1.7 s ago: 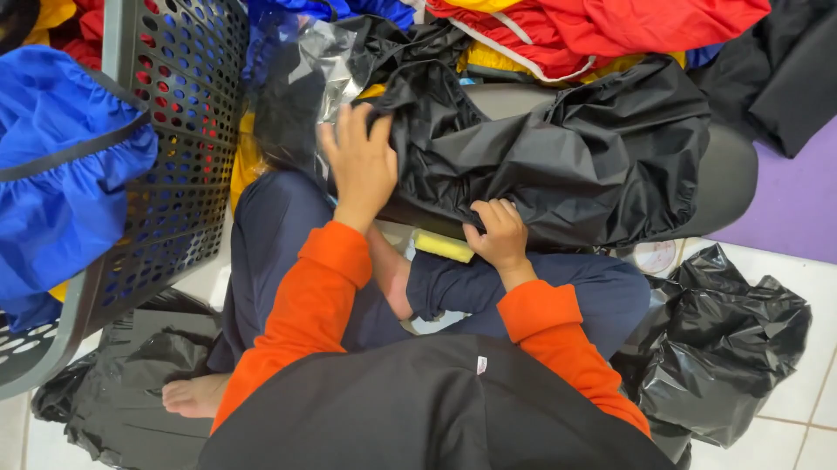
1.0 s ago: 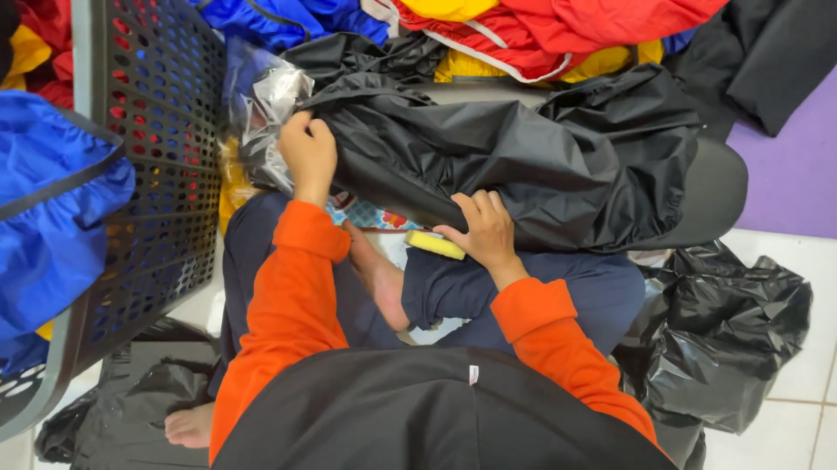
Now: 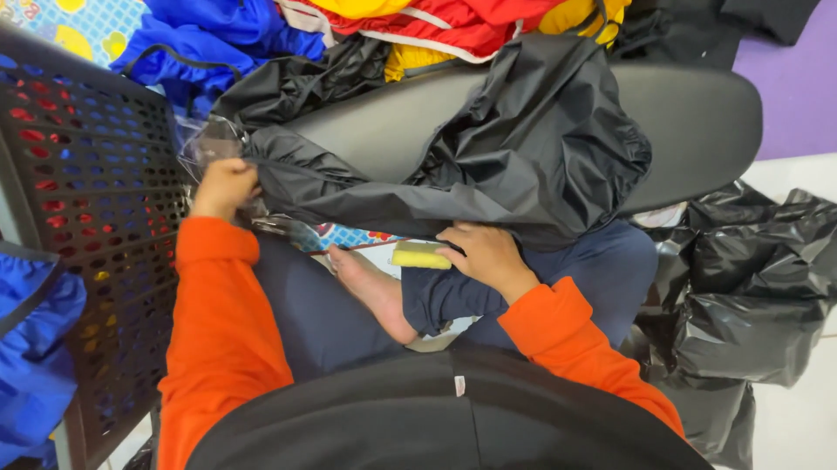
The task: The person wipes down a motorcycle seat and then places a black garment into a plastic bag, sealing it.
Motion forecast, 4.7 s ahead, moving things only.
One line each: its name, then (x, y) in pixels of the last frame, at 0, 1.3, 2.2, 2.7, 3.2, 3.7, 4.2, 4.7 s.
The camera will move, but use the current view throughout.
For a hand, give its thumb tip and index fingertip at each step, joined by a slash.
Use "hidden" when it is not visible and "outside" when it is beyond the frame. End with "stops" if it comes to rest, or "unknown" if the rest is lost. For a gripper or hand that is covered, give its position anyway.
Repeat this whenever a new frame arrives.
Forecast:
black fabric seat cover: (497, 154) (497, 160) (472, 171) (469, 166) (475, 164) (468, 156) stops
clear plastic bag: (216, 154) (207, 122) (206, 150) (199, 176) (184, 168) (255, 162) stops
left hand: (255, 177)/(257, 174) (369, 126)/(369, 119) (254, 149)/(272, 136) (241, 202)/(240, 169) (243, 194)/(239, 177) (423, 203)/(413, 160) (431, 204)/(415, 160) (440, 185)/(424, 147)
right hand: (438, 247)/(441, 243) (455, 239)/(460, 232) (444, 228)/(455, 231) (475, 252)/(481, 249) (417, 240)/(428, 230) (441, 239)/(451, 224) (615, 95)/(621, 110) (591, 126)/(591, 112)

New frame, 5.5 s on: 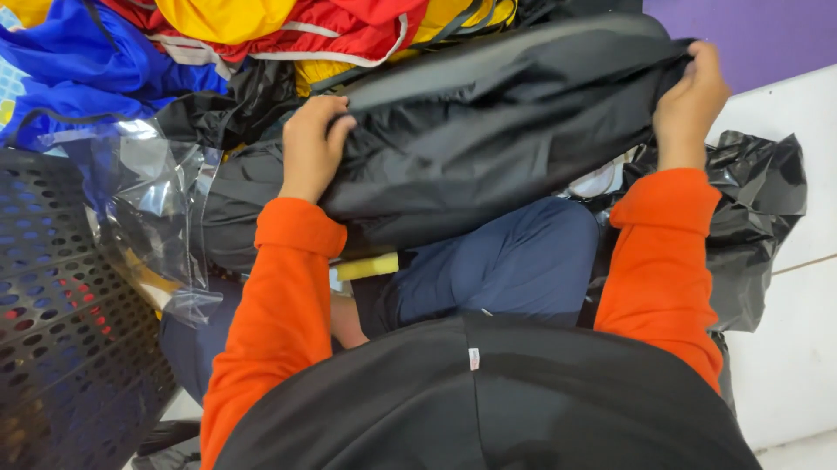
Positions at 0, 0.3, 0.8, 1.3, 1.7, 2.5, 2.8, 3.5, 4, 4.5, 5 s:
black fabric seat cover: (458, 146) (452, 146) (447, 146) (446, 137) (446, 140) (444, 133) (450, 135) (452, 140) (392, 146) stops
yellow sponge: (368, 266) (368, 266) (368, 266) (368, 266) (368, 266) (368, 266) (364, 269) (356, 274) (352, 277) (330, 313) (566, 146)
left hand: (350, 119)/(346, 112) (326, 80)/(326, 109) (330, 87)/(317, 107) (340, 100)/(307, 90) (438, 217)/(426, 191) (413, 227)/(419, 219) (426, 226)/(429, 221) (422, 225)/(413, 210) (375, 196)/(368, 205) (383, 197)/(356, 149) (404, 225)/(388, 166)
right hand: (699, 73)/(684, 51) (677, 82)/(665, 57) (678, 67)/(667, 43) (663, 120)/(658, 96) (689, 113)/(686, 98) (519, 196)/(532, 204) (512, 194)/(533, 212) (565, 245)/(564, 238) (382, 260)/(383, 236) (397, 259)/(402, 250) (605, 116)/(605, 110)

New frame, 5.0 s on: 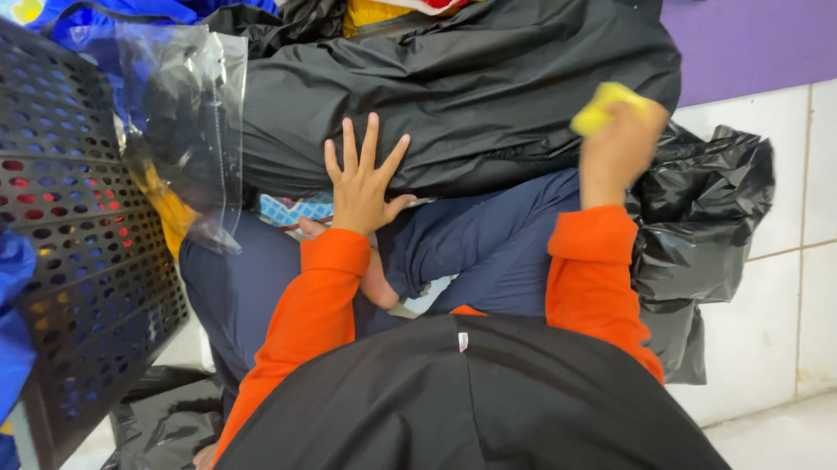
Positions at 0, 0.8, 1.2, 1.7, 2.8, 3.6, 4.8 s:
yellow sponge: (612, 110) (538, 133) (582, 111) (571, 72) (608, 21) (508, 110) (337, 97)
left hand: (412, 200)/(407, 135) (433, 179)/(415, 133) (428, 187)/(406, 124) (431, 186)/(414, 131) (432, 185)/(414, 132) (431, 182)/(414, 129) (424, 180)/(413, 145)
right hand: (613, 113)/(614, 107) (517, 162)/(542, 150) (575, 120)/(597, 108) (573, 86)/(604, 70) (618, 49)/(654, 18) (529, 123)/(569, 98) (373, 100)/(383, 86)

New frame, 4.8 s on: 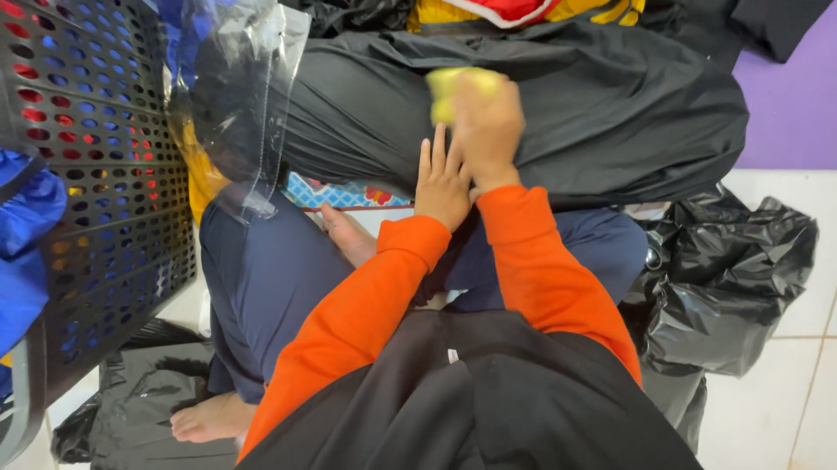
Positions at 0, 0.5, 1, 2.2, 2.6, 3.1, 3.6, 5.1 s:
yellow sponge: (463, 95) (497, 87) (635, 93) (662, 156) (581, 141) (555, 115) (558, 89) (532, 132)
left hand: (479, 186)/(476, 149) (490, 190)/(483, 143) (490, 193)/(487, 137) (490, 188)/(486, 132) (491, 188)/(487, 133) (491, 189)/(487, 133) (491, 190)/(487, 134) (383, 143)/(362, 97)
right hand: (455, 98)/(469, 86) (478, 90)/(498, 66) (613, 101)/(647, 76) (641, 154)/(678, 142) (567, 147)/(583, 138) (547, 122)/(560, 104) (543, 91)/(562, 75) (515, 127)/(539, 113)

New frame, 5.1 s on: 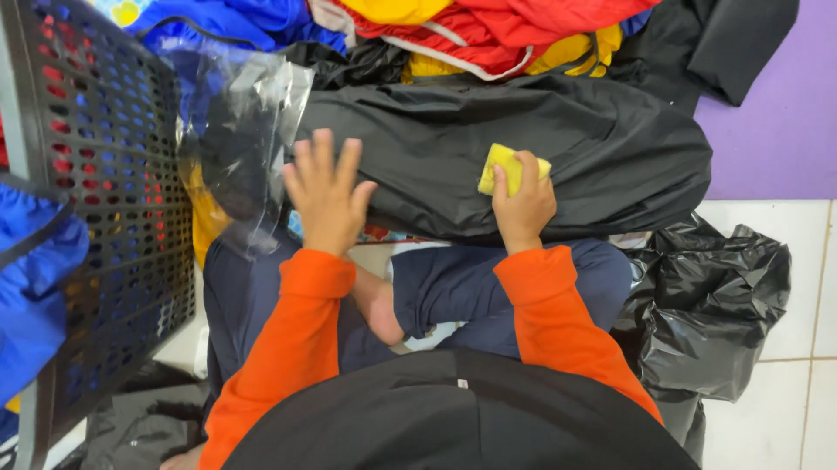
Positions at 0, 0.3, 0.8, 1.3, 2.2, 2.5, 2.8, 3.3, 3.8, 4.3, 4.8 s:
black fabric seat cover: (490, 157) (490, 157) (487, 162) (481, 160) (503, 162) (515, 153) (506, 144) (511, 156) (511, 164) (578, 199) (600, 180)
yellow sponge: (511, 171) (441, 189) (495, 172) (492, 173) (496, 173) (491, 213) (447, 225) (460, 252) stops
clear plastic bag: (242, 144) (234, 146) (239, 144) (218, 125) (255, 123) stops
left hand: (375, 183)/(356, 142) (293, 154)/(263, 147) (268, 169)/(306, 174) (240, 133)/(234, 151) (315, 146)/(331, 146) (300, 137)/(332, 118) (319, 135)/(330, 117) (442, 202)/(441, 160) (378, 170)/(402, 170) (458, 225)/(470, 230) (390, 215)/(445, 208)
right hand: (496, 167)/(517, 154) (428, 196)/(439, 175) (499, 166)/(504, 154) (492, 170)/(500, 158) (496, 172)/(502, 159) (505, 230)/(514, 210) (440, 230)/(448, 210) (529, 219)/(538, 207) (636, 220)/(641, 208) (755, 228)/(744, 222) (757, 166)/(770, 164)

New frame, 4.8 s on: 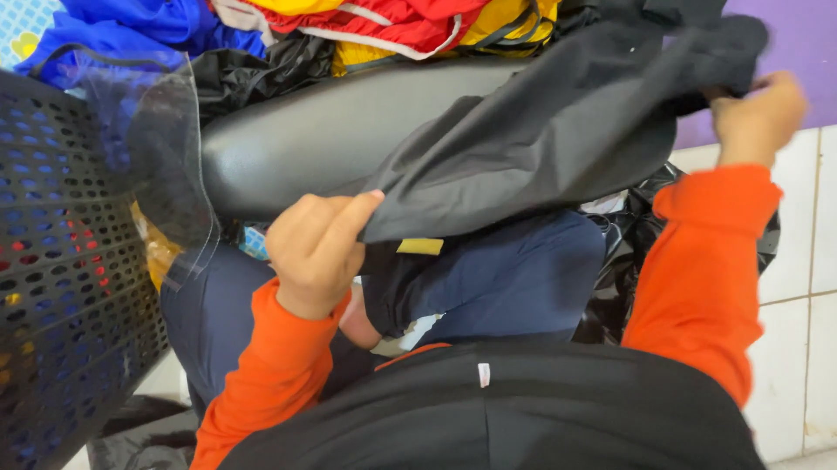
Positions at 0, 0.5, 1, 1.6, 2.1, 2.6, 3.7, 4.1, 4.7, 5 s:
black fabric seat cover: (556, 137) (510, 142) (451, 146) (428, 151) (425, 153) (474, 137) (434, 137) (430, 135) (432, 137) (444, 137)
left hand: (321, 215)/(376, 198) (205, 195)/(231, 179) (437, 188)/(448, 172) (443, 171)/(428, 157) (298, 190)/(301, 180) (250, 205)/(261, 161) (459, 199)/(453, 150) (455, 197)/(457, 148) (454, 195)/(463, 158) (455, 196)/(465, 160)
right hand: (734, 92)/(747, 87) (777, 107)/(771, 96) (551, 123)/(556, 117) (463, 168)/(457, 168) (522, 164)/(509, 146) (797, 167)/(796, 141) (642, 150)/(674, 139) (645, 187)/(679, 181) (630, 160)/(681, 174) (606, 160)/(659, 163)

